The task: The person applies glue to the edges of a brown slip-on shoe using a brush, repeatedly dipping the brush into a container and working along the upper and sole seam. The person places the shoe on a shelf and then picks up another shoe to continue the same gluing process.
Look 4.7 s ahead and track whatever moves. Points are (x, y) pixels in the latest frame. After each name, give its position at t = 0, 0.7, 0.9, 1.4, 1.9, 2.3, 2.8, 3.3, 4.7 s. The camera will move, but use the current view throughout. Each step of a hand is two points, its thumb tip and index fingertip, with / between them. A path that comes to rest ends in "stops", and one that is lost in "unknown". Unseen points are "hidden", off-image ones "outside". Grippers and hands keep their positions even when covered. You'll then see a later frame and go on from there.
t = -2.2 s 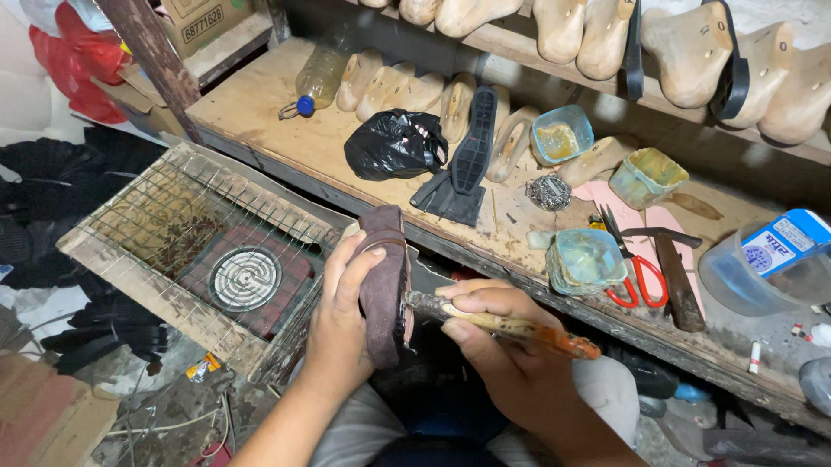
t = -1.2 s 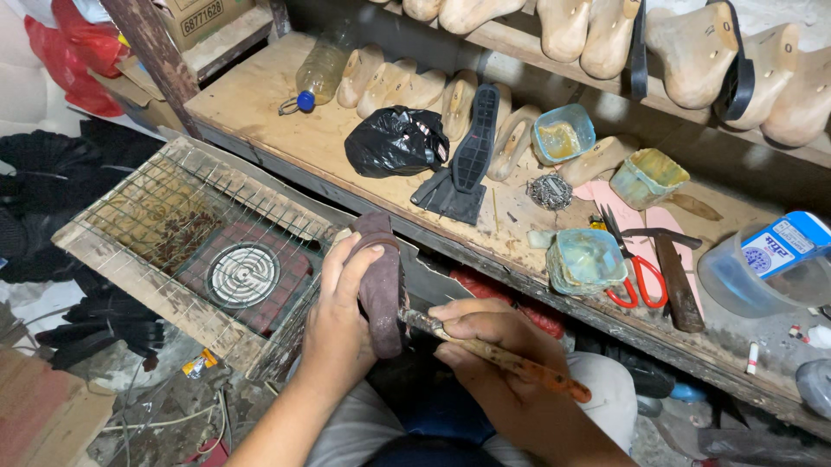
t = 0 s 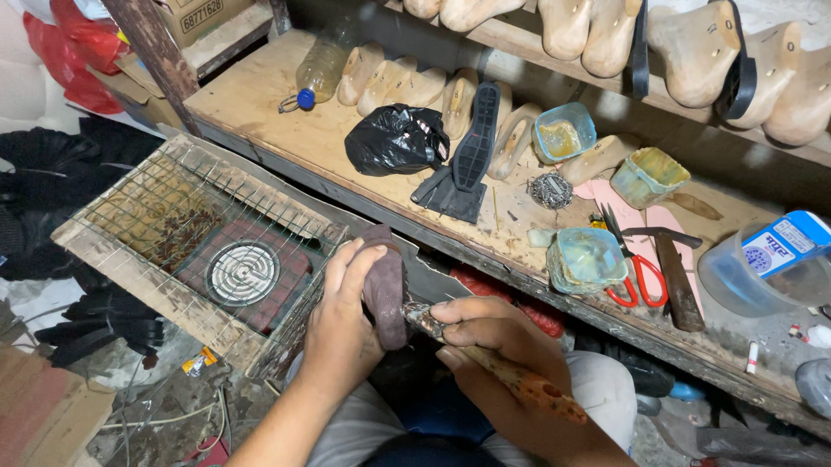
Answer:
brown slip-on shoe on a wooden last: (384, 291) (395, 303) (397, 304) (397, 306) (401, 309) (400, 307) (398, 305) (403, 306) (365, 327)
glue brush with orange handle: (495, 365) (504, 353) (504, 349) (501, 354) (499, 345) (496, 349) (492, 348) (490, 347) (605, 234)
left hand: (387, 313)/(379, 248) (411, 336)/(393, 257) (412, 339)/(396, 260) (409, 347)/(395, 260) (413, 350)/(399, 268) (415, 349)/(401, 268) (417, 349)/(403, 278) (428, 361)/(419, 283) (322, 300)/(358, 287)
right hand: (450, 359)/(456, 335) (460, 346)/(465, 327) (458, 345)/(463, 323) (456, 353)/(462, 331) (457, 341)/(464, 322) (453, 347)/(460, 327) (451, 346)/(458, 327) (448, 342)/(455, 321) (579, 252)/(592, 241)

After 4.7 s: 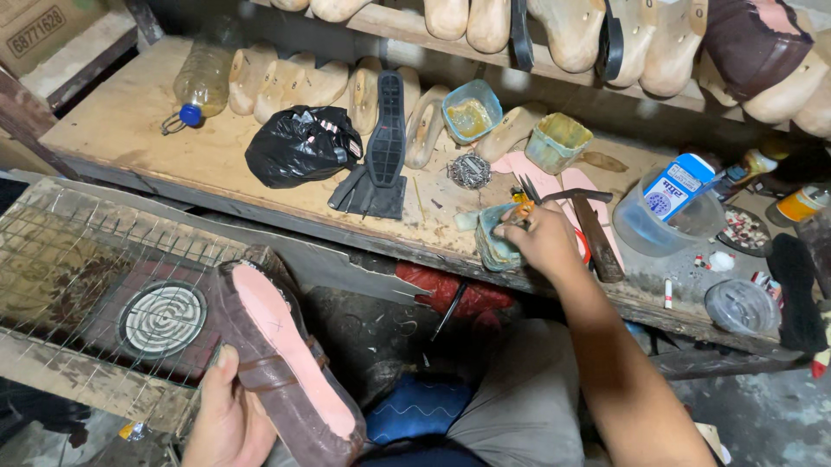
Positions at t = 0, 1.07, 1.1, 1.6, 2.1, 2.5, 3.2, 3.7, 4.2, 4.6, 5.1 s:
brown slip-on shoe on a wooden last: (286, 363) (326, 366) (330, 364) (333, 366) stops
glue brush with orange handle: (519, 210) (530, 243) (528, 243) (454, 301) (466, 289) (465, 296) (458, 294) (447, 306) (448, 316) (452, 300) (453, 302)
left hand: (225, 349)/(272, 321) (297, 391)/(312, 317) (302, 392)/(313, 317) (317, 413)/(318, 323) (327, 426)/(318, 322) (330, 425)/(316, 326) (333, 429)/(316, 328) (326, 430)/(318, 329) (328, 423)/(320, 325) (330, 419)/(325, 318) (339, 423)/(322, 325)
right hand: (498, 232)/(509, 219) (521, 244)/(512, 243) (517, 246)/(507, 243) (417, 305)/(429, 281) (434, 297)/(447, 270) (426, 305)/(438, 276) (421, 304)/(430, 279) (412, 312)/(420, 285) (408, 322)/(416, 296) (415, 307)/(431, 283) (415, 309)/(428, 281)

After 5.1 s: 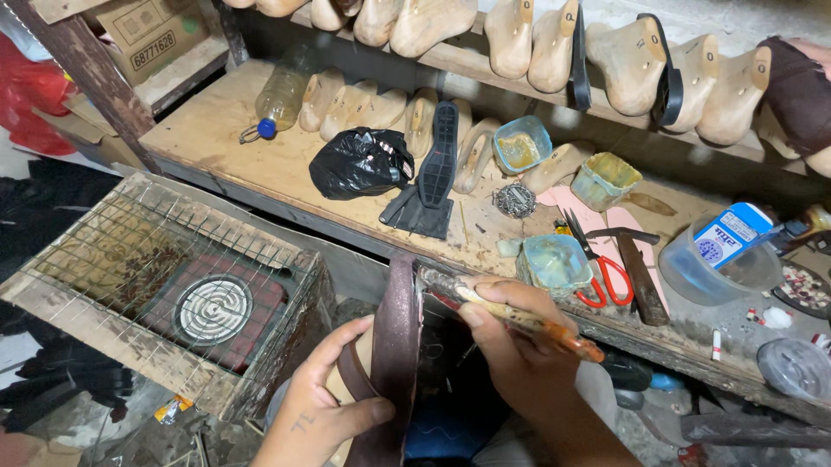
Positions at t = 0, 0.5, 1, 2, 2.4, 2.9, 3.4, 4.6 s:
brown slip-on shoe on a wooden last: (388, 366) (387, 366) (388, 365) (386, 362) stops
glue brush with orange handle: (509, 314) (500, 323) (507, 321) (497, 332) (489, 336) (485, 346) (501, 341) (490, 316)
left hand: (389, 415)/(380, 323) (389, 414)/(378, 322) (388, 412)/(382, 321) (383, 400)/(374, 317) (379, 393)/(369, 314) (371, 377)/(362, 312) (356, 364)/(357, 308) (371, 381)/(366, 306)
right hand: (471, 317)/(487, 292) (462, 323)/(475, 302) (473, 320)/(483, 298) (463, 335)/(469, 309) (456, 342)/(462, 317) (452, 352)/(457, 332) (463, 352)/(468, 325) (458, 324)/(460, 301)

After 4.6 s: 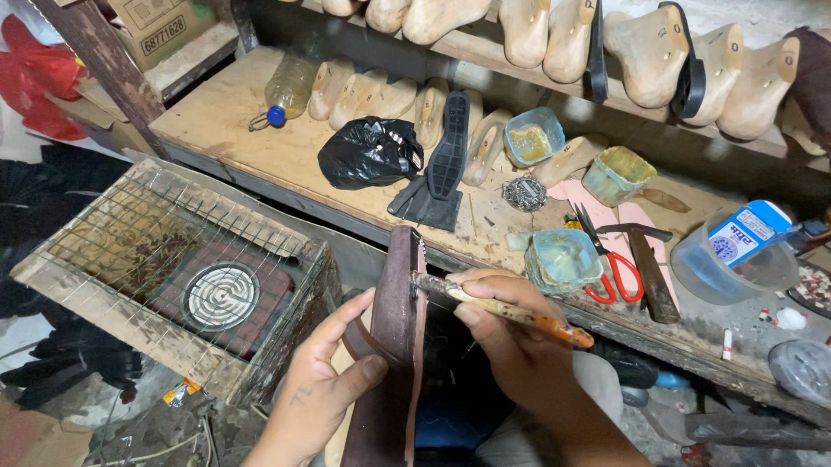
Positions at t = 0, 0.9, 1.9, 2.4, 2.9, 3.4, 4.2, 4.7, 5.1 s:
brown slip-on shoe on a wooden last: (390, 346) (386, 345) (379, 341) (380, 346) (377, 339) (383, 333) (386, 332) (388, 331) (354, 332)
glue brush with orange handle: (501, 309) (491, 326) (497, 353) (525, 303) (484, 322) (497, 320) (488, 356) (490, 352) (622, 235)
left hand: (379, 370)/(375, 296) (377, 350)/(374, 291) (367, 333)/(363, 282) (355, 344)/(370, 293) (357, 324)/(369, 283) (374, 320)/(374, 269) (365, 305)/(382, 272) (364, 302)/(383, 271) (311, 305)/(360, 307)
right hand: (468, 316)/(471, 293) (457, 332)/(458, 308) (460, 359)/(466, 336) (493, 307)/(499, 290) (458, 332)/(456, 316) (464, 332)/(466, 311) (452, 356)/(455, 337) (451, 355)/(456, 338) (594, 236)/(603, 231)

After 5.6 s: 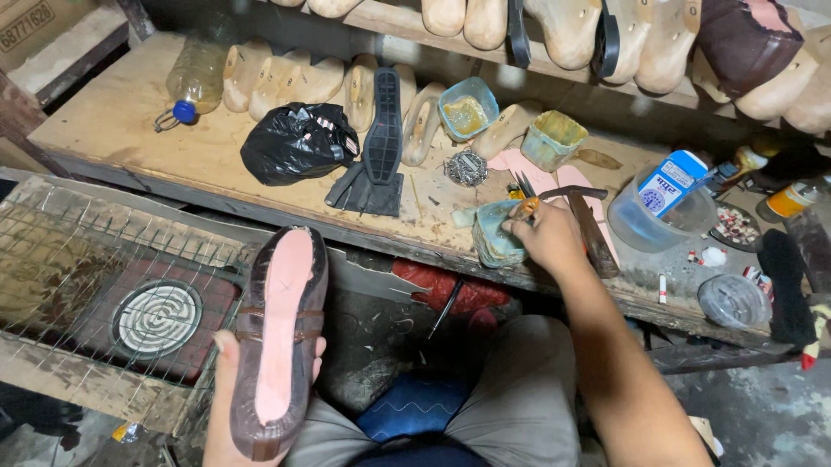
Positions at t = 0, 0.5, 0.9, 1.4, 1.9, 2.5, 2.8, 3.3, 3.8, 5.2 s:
brown slip-on shoe on a wooden last: (280, 341) (298, 328) (324, 325) (343, 327) (341, 325) (343, 327) (341, 328) (332, 318) (325, 318) (329, 311)
glue brush with orange handle: (523, 211) (566, 219) (528, 253) (452, 309) (453, 295) (451, 319) (444, 314) (430, 329) (430, 335) (451, 338)
left hand: (219, 336)/(294, 317) (239, 337)/(307, 318) (275, 335)/(313, 298) (305, 330)/(330, 294) (322, 348)/(310, 287) (312, 336)/(324, 295) (313, 336)/(321, 294) (304, 324)/(316, 293) (297, 318)/(308, 291) (308, 318)/(312, 283)
right hand: (506, 226)/(514, 217) (542, 226)/(555, 231) (519, 249)/(512, 252) (423, 315)/(428, 295) (429, 312)/(429, 289) (421, 335)/(420, 311) (415, 327)/(417, 302) (401, 340)/(397, 317) (401, 347)/(400, 321) (420, 359)/(419, 331)

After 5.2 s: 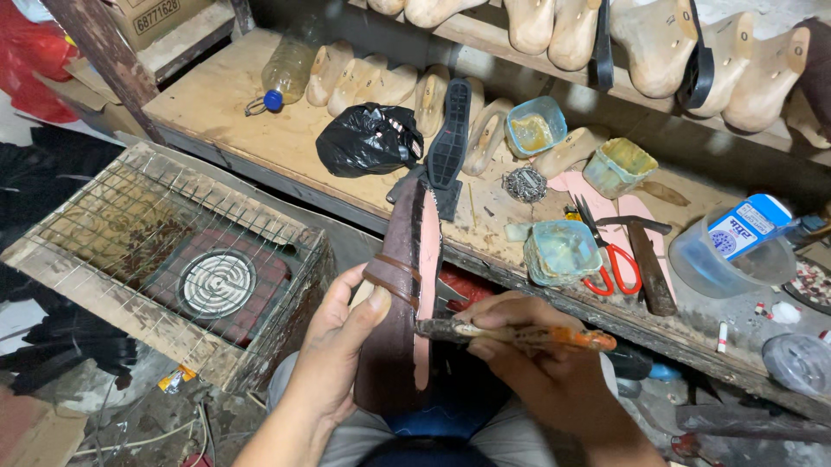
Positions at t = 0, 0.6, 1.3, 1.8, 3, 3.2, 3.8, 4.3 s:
brown slip-on shoe on a wooden last: (397, 293) (390, 288) (396, 279) (392, 274) (395, 279) (398, 282) (404, 288) (408, 300)
glue brush with orange handle: (514, 335) (500, 351) (497, 354) (502, 384) (515, 372) (517, 345) (522, 328) (529, 326)
left hand: (381, 294)/(383, 266) (378, 296)/(368, 261) (376, 281)/(373, 253) (374, 279)/(368, 247) (376, 285)/(375, 253) (381, 287)/(380, 252) (388, 296)/(386, 257) (391, 305)/(394, 263)
right hand: (481, 350)/(484, 323) (466, 354)/(474, 332) (460, 353)/(472, 326) (465, 383)/(469, 356) (475, 375)/(482, 347) (486, 361)/(490, 334) (487, 338)/(489, 309) (493, 336)/(500, 308)

